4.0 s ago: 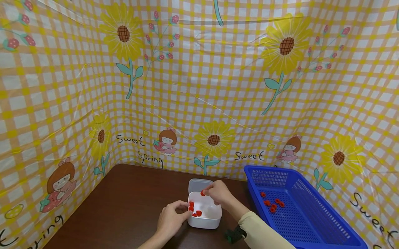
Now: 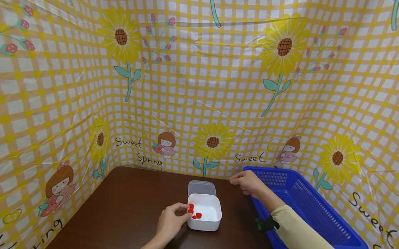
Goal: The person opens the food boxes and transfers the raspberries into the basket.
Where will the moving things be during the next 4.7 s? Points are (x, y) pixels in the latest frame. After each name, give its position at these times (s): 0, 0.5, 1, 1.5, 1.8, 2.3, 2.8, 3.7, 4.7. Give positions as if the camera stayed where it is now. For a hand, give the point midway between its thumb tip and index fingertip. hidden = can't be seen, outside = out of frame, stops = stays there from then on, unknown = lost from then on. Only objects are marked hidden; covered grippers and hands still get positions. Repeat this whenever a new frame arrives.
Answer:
right hand: (240, 180) (227, 185) (217, 192) (211, 198) (209, 202) (205, 205) (204, 206) (203, 208) (207, 202)

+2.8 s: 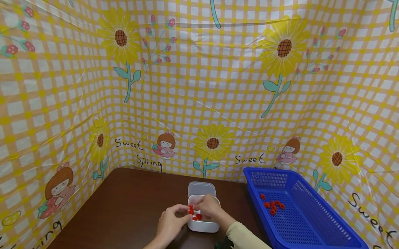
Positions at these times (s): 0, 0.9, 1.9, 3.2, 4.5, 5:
red raspberry: (191, 207) (191, 208) (195, 205) (237, 179) (268, 193) hidden
right hand: (205, 207) (203, 209) (207, 203) (248, 178) (282, 192) (284, 191)

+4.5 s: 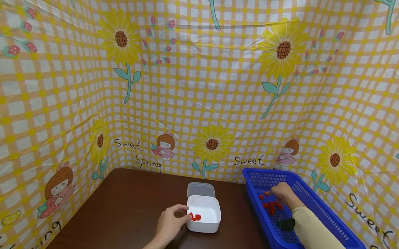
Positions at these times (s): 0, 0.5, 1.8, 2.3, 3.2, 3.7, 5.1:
red raspberry: (198, 217) (198, 217) (198, 217) (198, 217) (198, 217) (198, 217) (193, 211)
right hand: (281, 192) (283, 192) (244, 184) (228, 193) (213, 206) (210, 215) (206, 211)

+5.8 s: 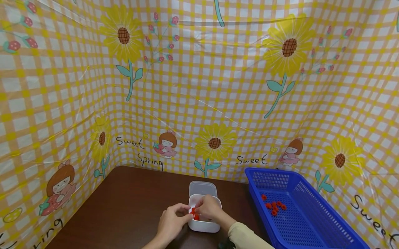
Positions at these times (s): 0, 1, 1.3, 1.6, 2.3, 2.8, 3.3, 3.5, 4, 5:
red raspberry: (194, 210) (192, 210) (191, 210) (192, 208) (207, 192) (227, 181) (246, 176) (254, 177) (266, 188) hidden
right hand: (206, 209) (203, 210) (203, 209) (204, 207) (219, 192) (238, 180) (257, 175) (264, 177) (280, 188) (265, 181)

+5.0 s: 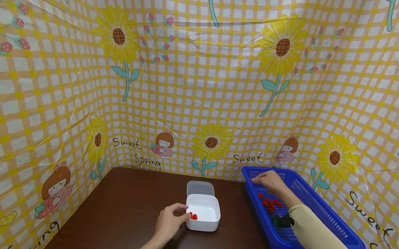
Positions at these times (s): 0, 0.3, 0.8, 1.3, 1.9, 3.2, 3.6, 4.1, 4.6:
red raspberry: (195, 216) (195, 216) (195, 216) (195, 216) (195, 216) (193, 214) (193, 210) stops
right hand: (262, 180) (253, 179) (236, 187) (222, 196) (211, 206) (208, 217) (205, 215) (205, 211) (204, 207)

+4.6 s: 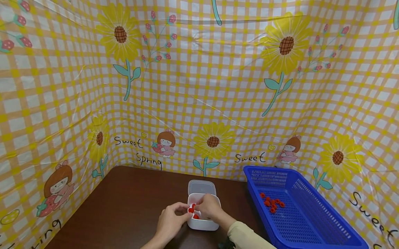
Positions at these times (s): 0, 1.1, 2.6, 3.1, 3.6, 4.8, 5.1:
red raspberry: (193, 206) (192, 207) (192, 207) (193, 208) (196, 200) (235, 174) (246, 173)
right hand: (206, 207) (204, 207) (203, 207) (204, 207) (207, 200) (246, 172) (257, 171)

